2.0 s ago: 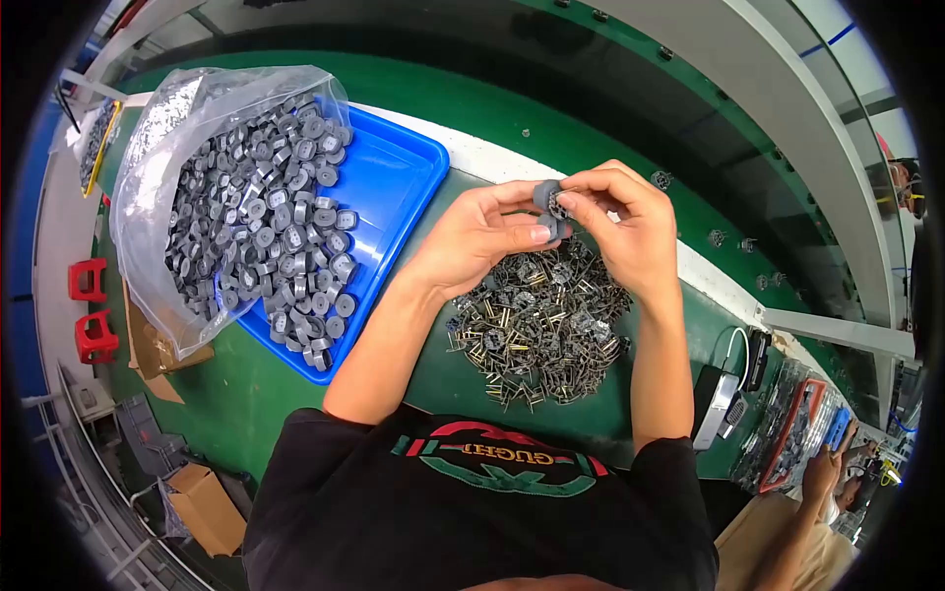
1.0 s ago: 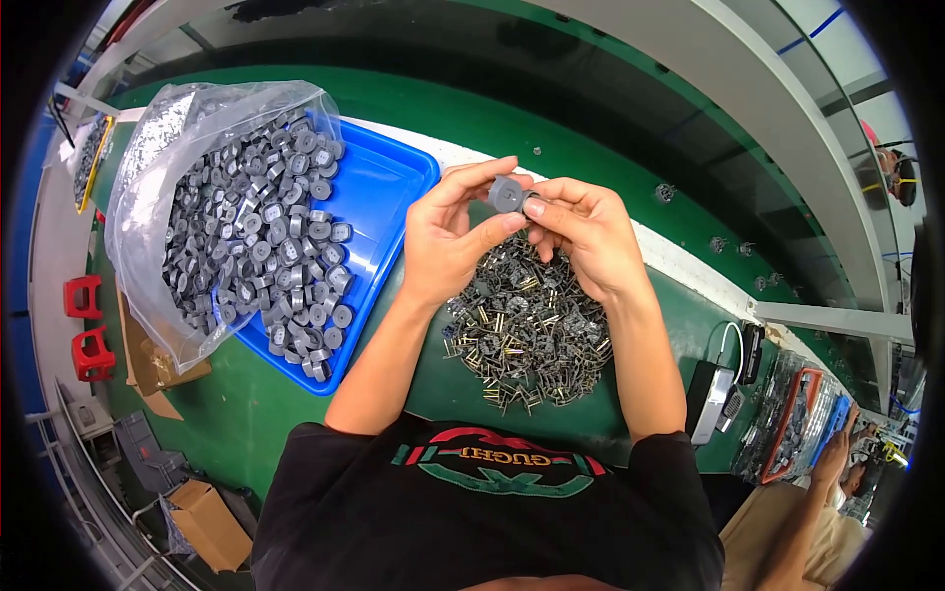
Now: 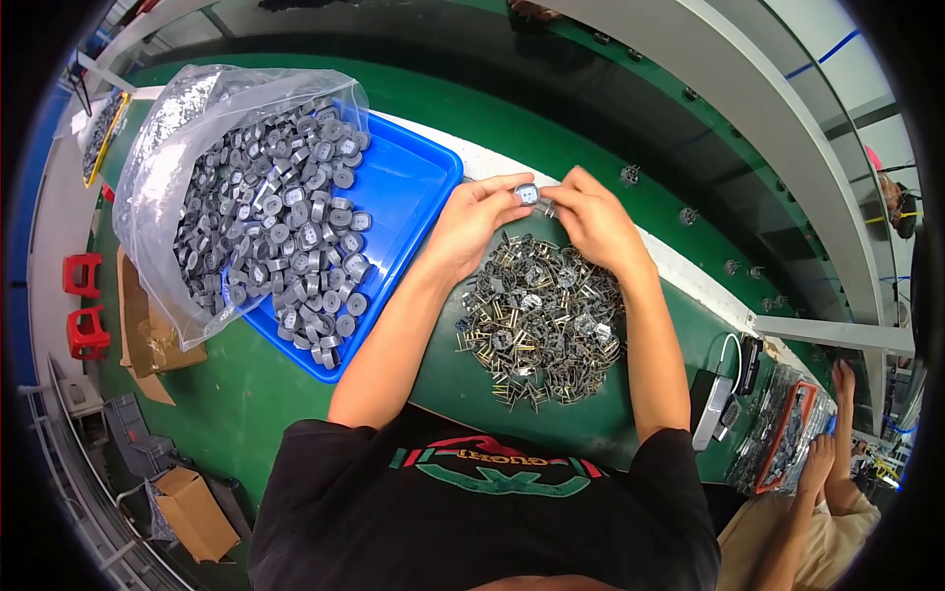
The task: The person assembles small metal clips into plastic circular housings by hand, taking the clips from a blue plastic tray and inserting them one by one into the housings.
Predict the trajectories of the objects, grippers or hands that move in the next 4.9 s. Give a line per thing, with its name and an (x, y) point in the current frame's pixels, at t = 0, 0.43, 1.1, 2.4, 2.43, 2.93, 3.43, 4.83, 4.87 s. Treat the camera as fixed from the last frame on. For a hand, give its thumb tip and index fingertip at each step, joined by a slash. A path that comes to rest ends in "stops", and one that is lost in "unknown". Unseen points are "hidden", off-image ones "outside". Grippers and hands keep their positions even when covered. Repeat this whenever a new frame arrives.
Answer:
gray round plastic housing: (526, 194) (545, 197) (548, 212) (658, 192) stops
gray round plastic housing: hidden hidden hidden hidden hidden hidden (524, 173) (546, 218) (547, 218)
gray round plastic housing: hidden hidden hidden hidden hidden hidden (506, 206) (522, 223) (521, 224)
small pronged metal clip: (548, 208) (548, 210) (548, 212) (658, 191) stops
left hand: (524, 203)/(530, 175) (541, 220)/(546, 183) (551, 233)/(559, 196) (297, 221)/(288, 208) (295, 222)/(285, 209) (404, 187)/(393, 149) (510, 175)/(523, 165) (539, 240)/(545, 206) (537, 238)/(544, 205)
right hand: (561, 208)/(542, 196) (570, 210)/(570, 195) (559, 213)/(566, 204) (572, 206)/(560, 186) (554, 216)/(540, 197) (552, 227)/(534, 216) (576, 245)/(548, 211) (550, 224)/(551, 209) (551, 224)/(550, 211)

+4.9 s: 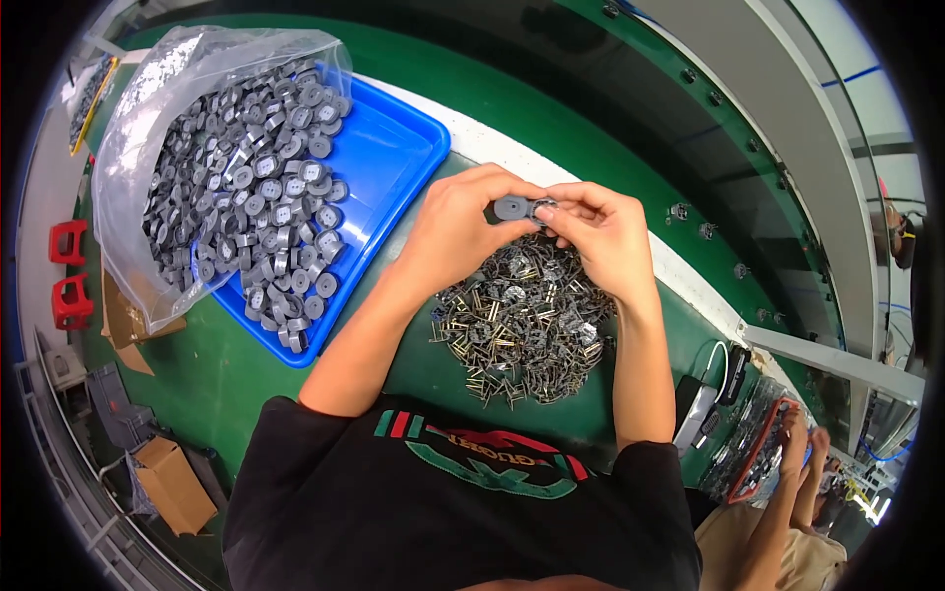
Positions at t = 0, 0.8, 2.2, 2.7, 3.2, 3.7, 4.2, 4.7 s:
gray round plastic housing: (542, 211) (750, 279) stops
gray round plastic housing: (511, 208) (470, 150) (536, 190) (532, 184) (544, 204) (524, 156) (527, 88) (605, 132)
small pronged metal clip: (543, 210) (696, 222) stops
small pronged metal clip: hidden hidden (587, 198) (560, 201) (547, 202) (524, 156) (529, 88) (605, 130)
left hand: (527, 226)/(538, 190) (442, 130)/(472, 112) (513, 186)/(532, 157) (513, 184)/(531, 155) (526, 207)/(545, 173) (510, 153)/(516, 129) (508, 76)/(502, 66) (307, 185)/(311, 149)
right hand: (543, 212)/(543, 197) (522, 219)/(499, 194) (560, 203)/(578, 175) (562, 208)/(562, 190) (555, 202)/(568, 188) (539, 189)/(537, 177) (513, 231)/(501, 211) (540, 234)/(521, 218)

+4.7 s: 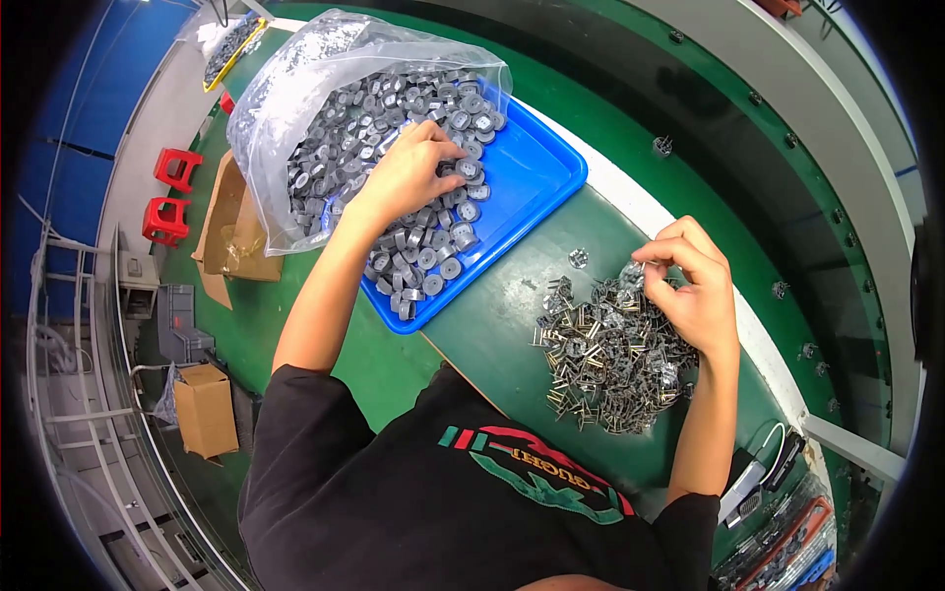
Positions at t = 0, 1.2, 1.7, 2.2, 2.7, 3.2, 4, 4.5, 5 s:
gray round plastic housing: hidden (654, 261) (660, 137) (683, 157) stops
gray round plastic housing: hidden hidden hidden hidden hidden (596, 232) (776, 302) (704, 284) (750, 245)
gray round plastic housing: hidden hidden hidden hidden hidden (565, 258) (598, 252) (600, 246) (629, 184)
small pronged metal clip: (633, 272) (658, 260) (662, 138) (683, 155) stops
small pronged metal clip: (579, 259) (579, 259) (579, 259) (611, 247) (635, 244) (607, 268) (673, 273) (658, 265) (746, 242)
left hand: (455, 180)/(465, 150) (633, 284)/(654, 232) (636, 132)/(632, 120) (553, 108)/(579, 92) (464, 190)/(461, 157) (543, 250)/(560, 199) (614, 275)/(631, 236) (619, 265)/(630, 225) (641, 202)/(646, 180)
right hand: (649, 271)/(637, 251) (649, 261)/(658, 246) (607, 266)/(587, 242) (607, 262)/(617, 256) (635, 256)/(641, 249) (602, 276)/(604, 260) (654, 268)/(664, 260) (637, 258)/(644, 243) (731, 249)/(737, 264)

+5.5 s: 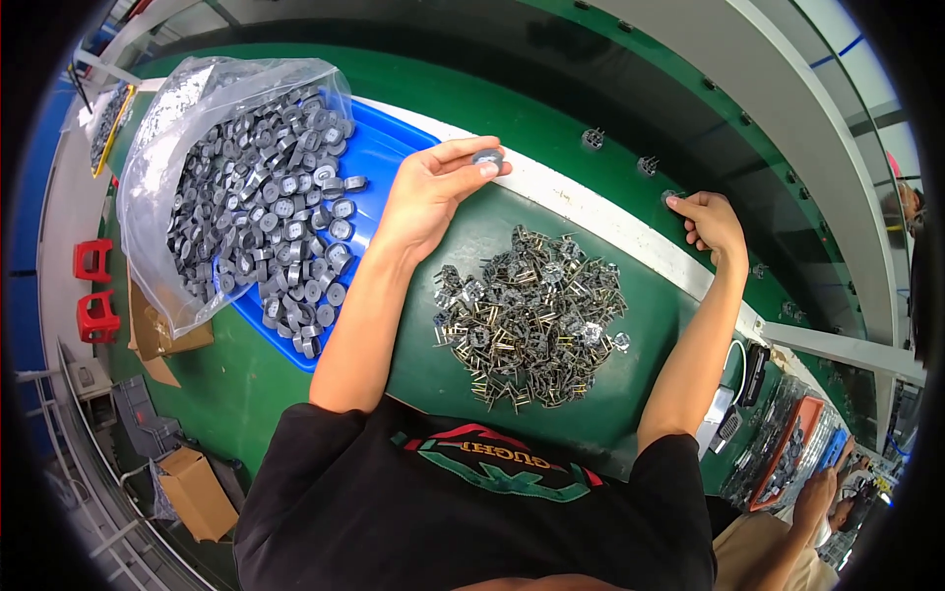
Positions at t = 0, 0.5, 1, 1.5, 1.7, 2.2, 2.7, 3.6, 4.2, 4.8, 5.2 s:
gray round plastic housing: (670, 197) (725, 265) stops
gray round plastic housing: (487, 158) (493, 165) (509, 172) (535, 193) (531, 194) (535, 204) (528, 185) (623, 187) stops
gray round plastic housing: hidden hidden hidden hidden hidden hidden hidden (343, 174) (475, 187) (436, 229) (429, 226)
gray round plastic housing: hidden hidden hidden hidden hidden hidden hidden hidden (480, 183) (494, 221) (496, 216)
small pronged metal clip: (670, 195) (694, 224) (694, 224) (694, 224) (694, 224) (694, 224) (694, 224) hidden hidden hidden hidden
small pronged metal clip: hidden hidden (550, 196) (556, 195) (549, 202) (536, 204) (528, 185) (623, 185) stops
small pronged metal clip: hidden hidden hidden hidden hidden hidden hidden (544, 239) (504, 236) (420, 232) (428, 225)
left hand: (491, 166)/(495, 143) (480, 154)/(496, 141) (498, 170)/(517, 151) (520, 196)/(536, 168) (521, 200)/(537, 170) (532, 215)/(541, 177) (522, 198)/(529, 164) (358, 178)/(354, 158) (509, 191)/(506, 145) (516, 241)/(521, 200) (520, 238)/(522, 199)
right hand: (668, 200)/(684, 215) (556, 237)/(553, 223) (566, 195)/(551, 175) (563, 200)/(553, 177) (559, 213)/(551, 188) (553, 196)/(556, 186) (534, 180)/(538, 165) (568, 217)/(547, 203) (559, 224)/(526, 197) (539, 216)/(538, 201) (525, 212)/(528, 195)

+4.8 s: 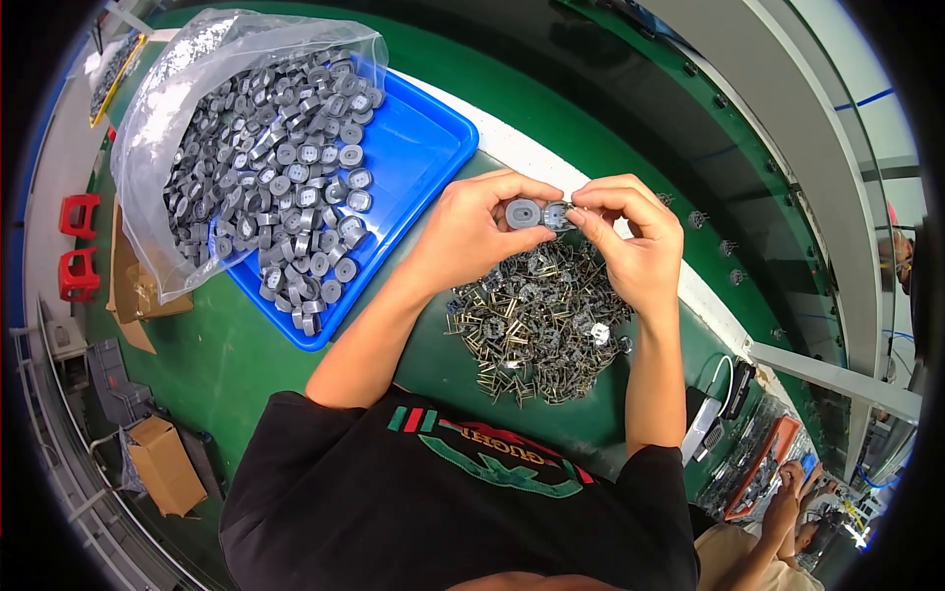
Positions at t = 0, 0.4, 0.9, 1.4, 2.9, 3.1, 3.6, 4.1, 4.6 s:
gray round plastic housing: (557, 216) (549, 211) (648, 182) (739, 268) stops
gray round plastic housing: (523, 214) (523, 209) (506, 178) (544, 183) (556, 200) (563, 206) (575, 204) (614, 162) (684, 197)
small pronged metal clip: (558, 216) (549, 209) (649, 180) (691, 220) stops
small pronged metal clip: hidden hidden hidden hidden (559, 200) (566, 207) (577, 205) (618, 163) (684, 196)
left hand: (543, 236)/(552, 198) (547, 235)/(556, 197) (523, 190)/(524, 156) (506, 160)/(537, 155) (538, 193)/(552, 175) (537, 194)/(554, 178) (542, 199)/(548, 178) (413, 150)/(441, 117) (346, 202)/(341, 176)
right hand: (573, 216)/(575, 201) (558, 209)/(563, 193) (645, 176)/(650, 173) (585, 233)/(569, 217) (565, 200)/(575, 189) (568, 203)/(574, 190) (569, 197)/(579, 196) (614, 156)/(617, 149) (551, 233)/(541, 214)

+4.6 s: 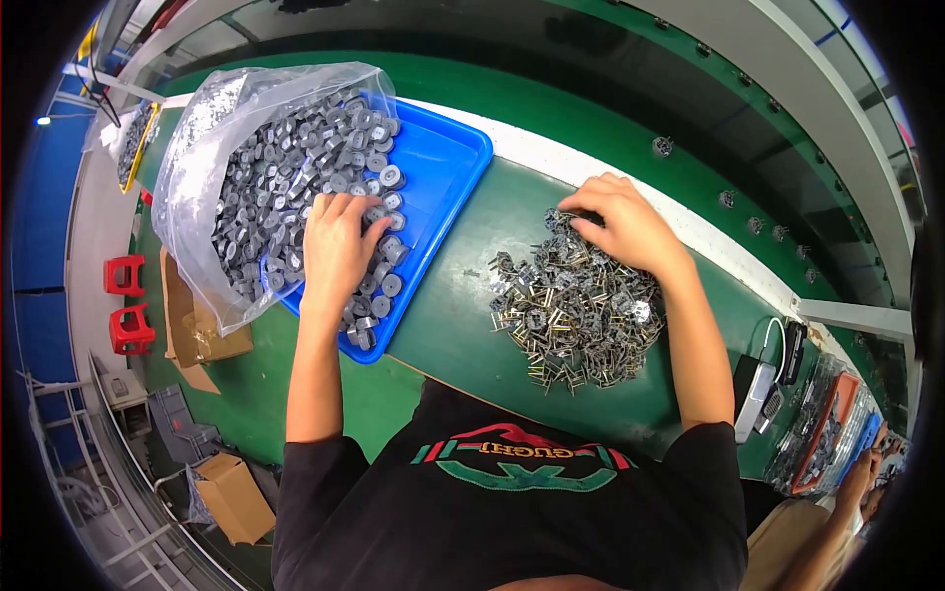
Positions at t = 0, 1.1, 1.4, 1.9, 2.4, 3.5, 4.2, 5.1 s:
gray round plastic housing: hidden (593, 214) (590, 217) (645, 148) (650, 154) (650, 154) hidden hidden
gray round plastic housing: hidden hidden hidden hidden (406, 156) (589, 229) (639, 155) (677, 165)
gray round plastic housing: hidden hidden hidden hidden hidden (557, 229) (528, 155) (529, 167)
small pronged metal clip: (558, 220) (595, 213) (590, 217) (645, 148) (650, 153) (650, 153) hidden hidden
small pronged metal clip: hidden hidden hidden hidden hidden (591, 229) (639, 155) (677, 163)
left hand: (385, 225)/(375, 202) (596, 238)/(598, 189) (595, 239)/(598, 193) (428, 190)/(414, 150) (407, 168)/(406, 147) (580, 250)/(583, 212) (550, 167)/(546, 135) (523, 152)/(531, 152)
right hand: (579, 223)/(567, 207) (601, 214)/(605, 200) (597, 216)/(600, 203) (650, 147)/(653, 140) (576, 215)/(572, 198) (612, 234)/(599, 204) (643, 156)/(645, 146) (691, 161)/(693, 159)

